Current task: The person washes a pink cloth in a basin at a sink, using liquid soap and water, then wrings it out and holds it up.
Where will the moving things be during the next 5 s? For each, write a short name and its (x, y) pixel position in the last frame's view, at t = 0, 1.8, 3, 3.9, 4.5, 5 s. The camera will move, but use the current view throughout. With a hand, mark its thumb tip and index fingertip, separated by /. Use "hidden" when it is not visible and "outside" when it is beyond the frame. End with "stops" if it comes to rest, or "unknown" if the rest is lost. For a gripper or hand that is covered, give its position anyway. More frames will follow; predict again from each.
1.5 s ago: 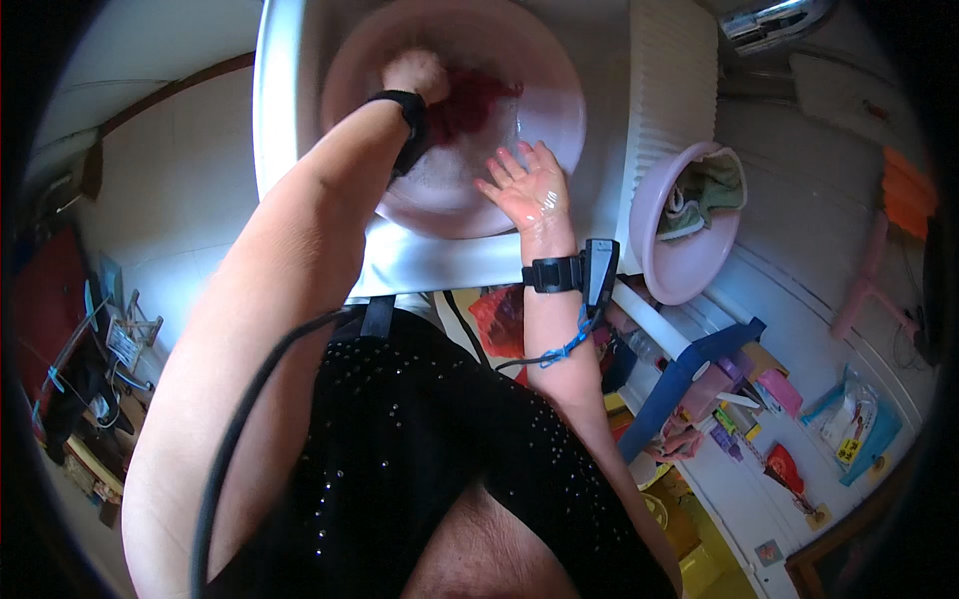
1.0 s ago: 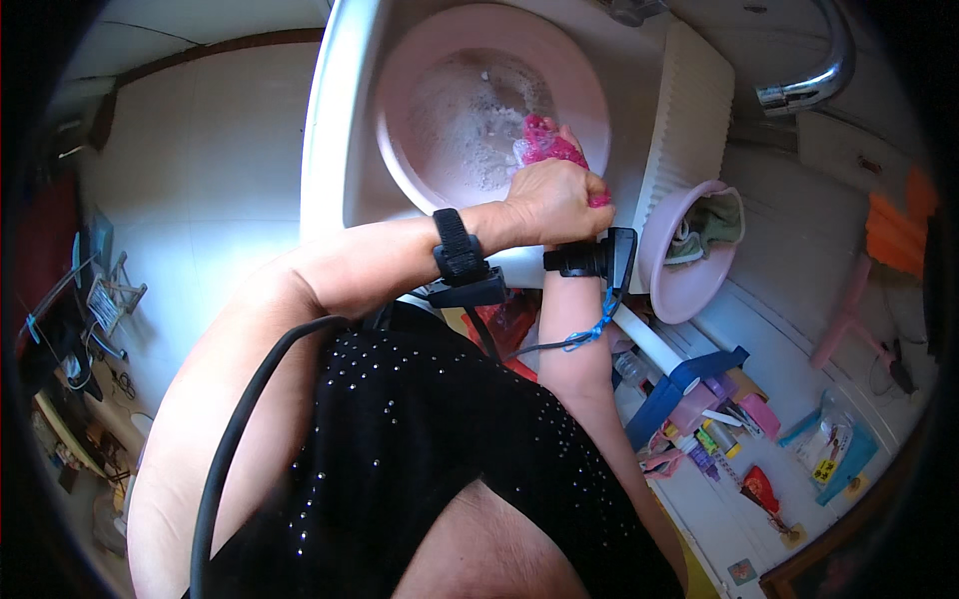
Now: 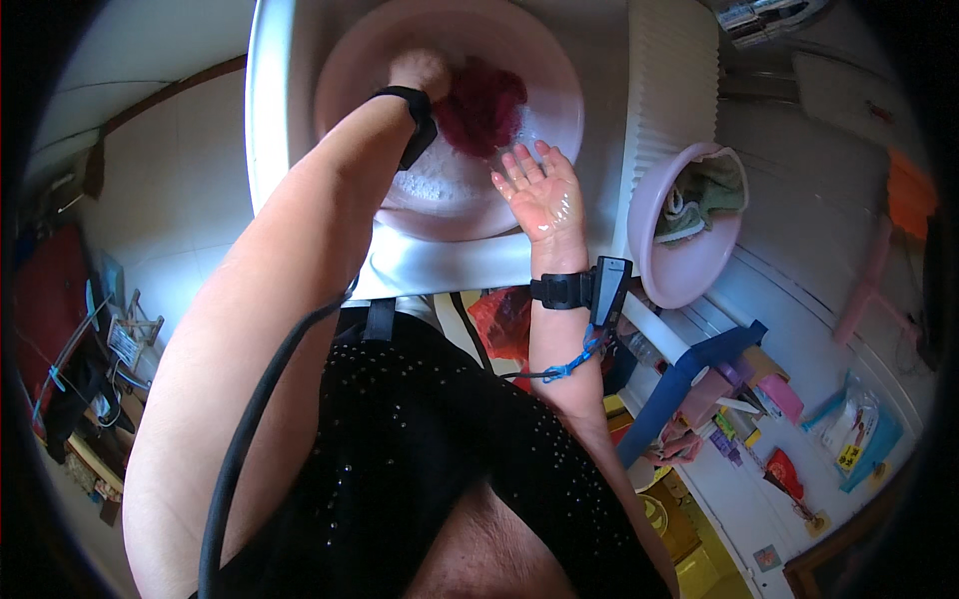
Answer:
pink cloth: (479, 105) (469, 92) (488, 113) (540, 103) (503, 113) (505, 146)
left hand: (449, 85)/(447, 83) (516, 147)/(514, 143) (453, 100)/(458, 96) (591, 136)/(563, 139) (465, 103)/(468, 96) (558, 193)/(550, 193)
right hand: (550, 144)/(534, 139) (526, 115)/(507, 115) (552, 154)/(536, 146) (563, 112)/(521, 103) (551, 147)/(529, 143) (548, 141)/(536, 122)

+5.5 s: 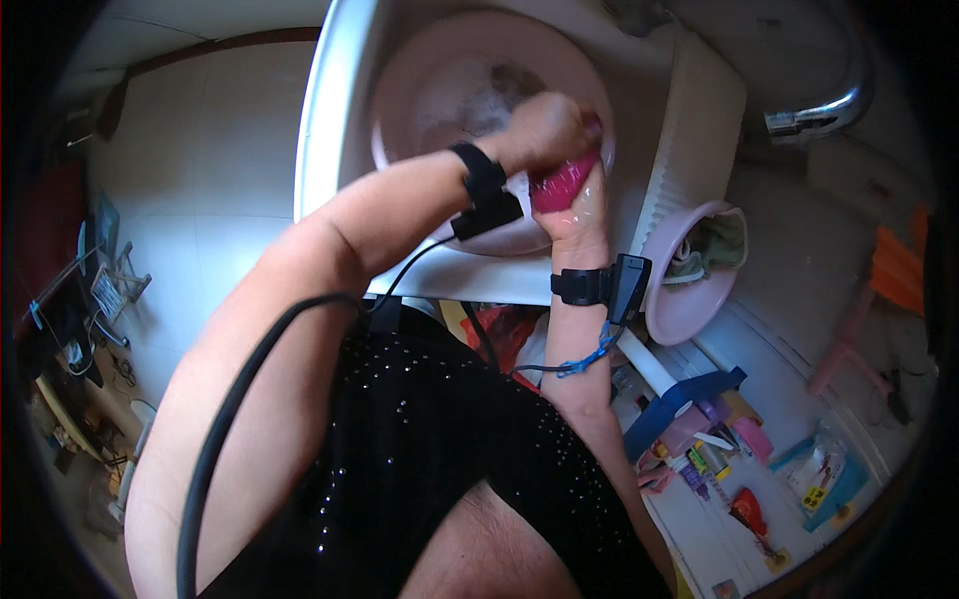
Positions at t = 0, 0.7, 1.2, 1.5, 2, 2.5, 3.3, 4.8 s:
pink cloth: (563, 177) (525, 122) (559, 149) (557, 162) (516, 131) (531, 169) (521, 110) (512, 101)
left hand: (587, 137)/(582, 128) (506, 122)/(512, 121) (593, 205)/(584, 201) (572, 112)/(564, 99) (492, 103)/(493, 93) (582, 241)/(564, 226) (497, 110)/(497, 105) (507, 107)/(505, 103)
right hand: (591, 144)/(562, 130) (559, 153)/(539, 151) (554, 162)/(541, 143) (592, 139)/(573, 126) (572, 169)/(558, 162) (585, 158)/(562, 144) (595, 166)/(578, 158) (589, 169)/(575, 166)

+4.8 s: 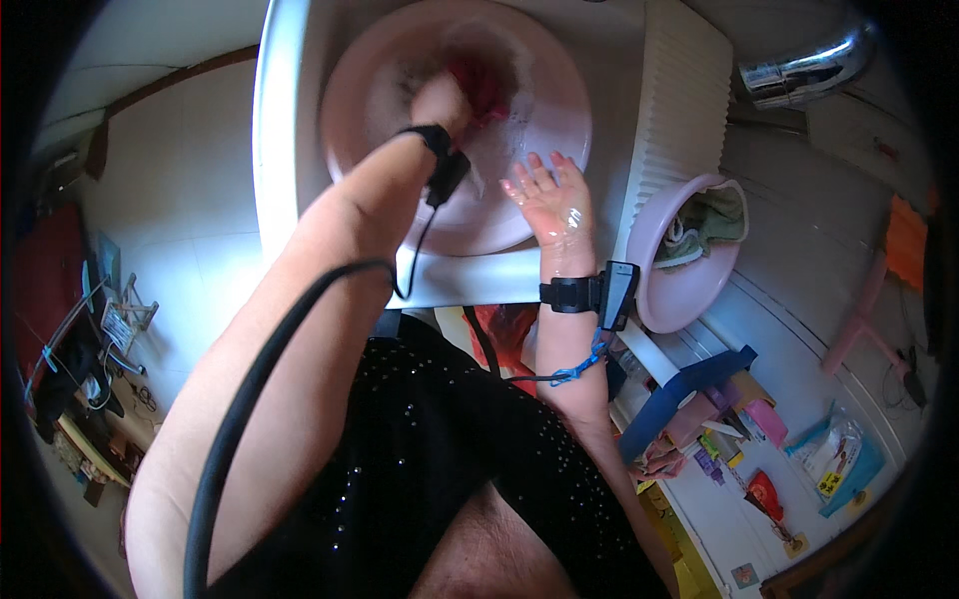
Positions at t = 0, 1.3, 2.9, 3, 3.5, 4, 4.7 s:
pink cloth: (479, 87) (503, 177) (570, 80) (563, 91) (480, 145) (565, 151) (593, 125)
left hand: (474, 94)/(473, 89) (544, 105)/(538, 97) (520, 93)/(577, 56) (539, 129)/(574, 108) (479, 178)/(485, 150) (448, 131)/(452, 124) outside
right hand: (566, 151)/(552, 149) (508, 183)/(490, 133) (623, 122)/(629, 105) (589, 118)/(605, 103) (496, 149)/(506, 140) (606, 179)/(597, 119) (620, 124)/(626, 89)

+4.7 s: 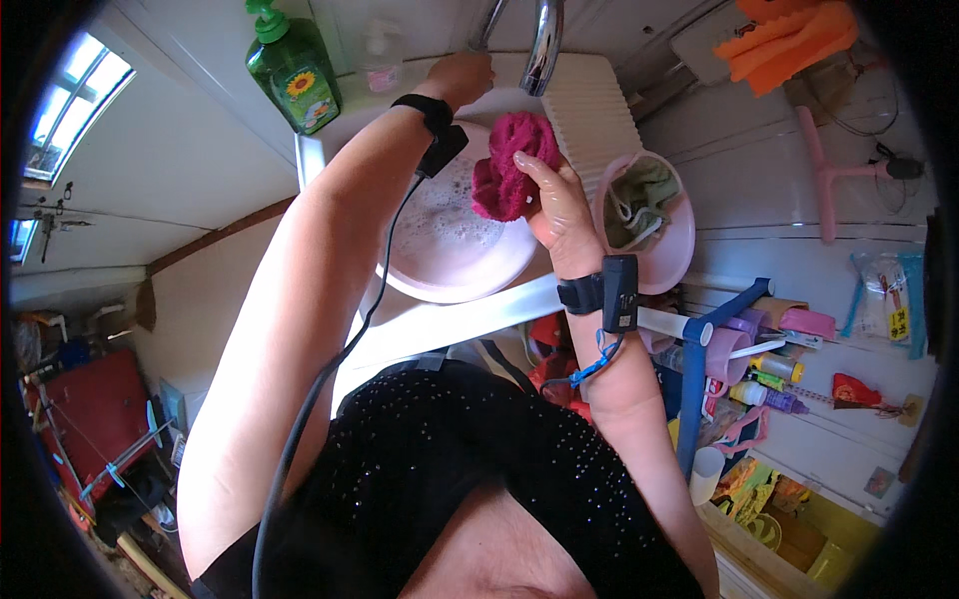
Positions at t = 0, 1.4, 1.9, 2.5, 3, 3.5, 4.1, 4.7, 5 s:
pink cloth: (512, 165) (508, 155) (516, 198) (499, 151) (484, 135) (531, 139) (510, 143) (504, 145) (528, 132)
left hand: (493, 74)/(483, 72) (512, 107)/(512, 105) (531, 123)/(526, 122) (503, 105)/(505, 114) (482, 80)/(488, 81) (505, 194)/(512, 157) (483, 99)/(489, 90) (519, 120)/(506, 122) (542, 133)/(528, 135)
right hand: (522, 155)/(524, 137) (523, 125)/(524, 114) (525, 169)/(524, 155) (517, 115)/(518, 100) (511, 127)/(514, 115) (555, 115)/(537, 104) (535, 117)/(515, 99) (512, 126)/(488, 130) (533, 120)/(512, 116)

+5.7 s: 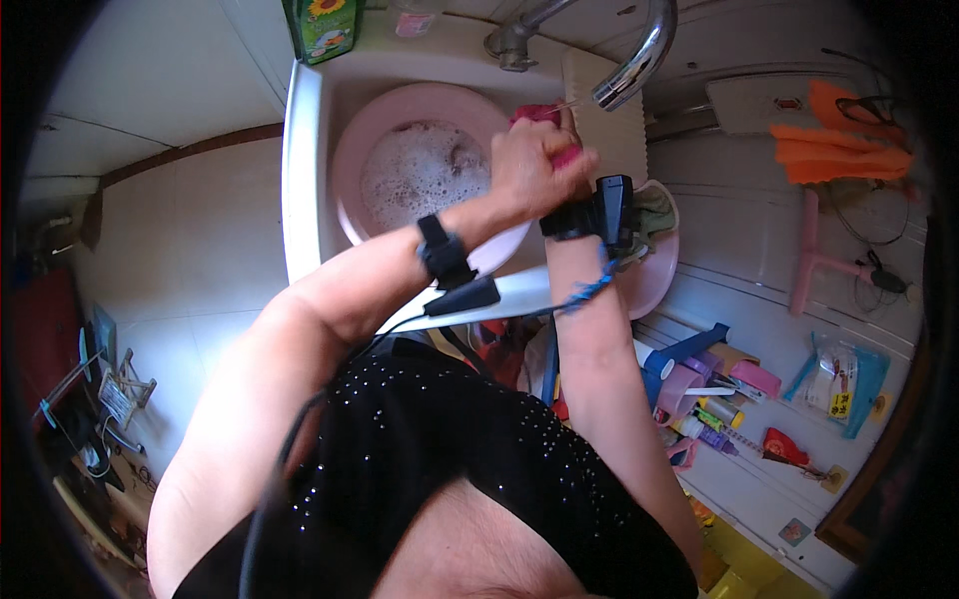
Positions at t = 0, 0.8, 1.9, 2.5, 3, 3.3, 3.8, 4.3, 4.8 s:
pink cloth: (545, 126) (515, 139) (521, 125) (504, 124) (514, 104) (517, 129) (518, 123) (520, 116) (502, 112)
left hand: (572, 134)/(551, 130) (527, 89)/(519, 104) (539, 84)/(524, 91) (526, 61)/(520, 64) (498, 28)/(516, 55) (531, 59)/(531, 87) (522, 142)/(592, 164) (510, 115)/(532, 88) (496, 143)/(509, 113)
right hand: (564, 115)/(537, 107) (539, 106)/(518, 104) (549, 98)/(517, 92) (529, 100)/(507, 87) (553, 104)/(528, 79) (496, 135)/(500, 98) (503, 177)/(496, 169) (498, 109)/(498, 92) (492, 121)/(515, 81)

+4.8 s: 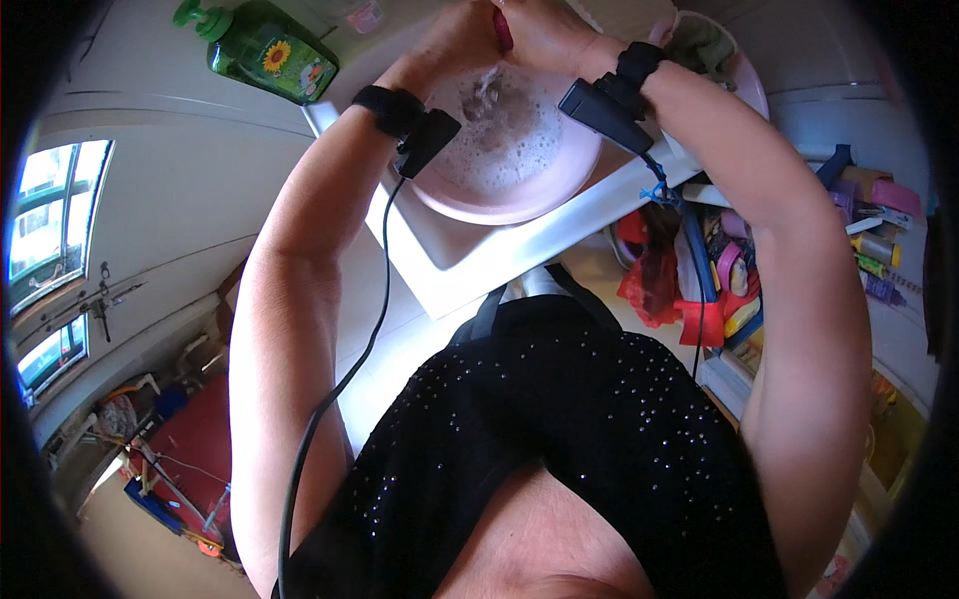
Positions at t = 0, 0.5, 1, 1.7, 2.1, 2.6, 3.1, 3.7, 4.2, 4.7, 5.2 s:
pink cloth: (501, 30) (470, 13) (515, 19) (510, 27) (512, 32) (524, 47) (486, 18) (490, 43) (521, 23) (510, 35) (515, 63)
left hand: (517, 59)/(510, 28) (467, 32)/outside (472, 35)/outside outside (498, 17)/(486, 3) (505, 6)/outside outside outside (513, 4)/outside outside outside
right hand: (497, 43)/outside (464, 25)/outside outside outside outside outside (542, 53)/(535, 41) (548, 15)/(552, 9) outside (550, 13)/(508, 18) (566, 21)/(495, 30)

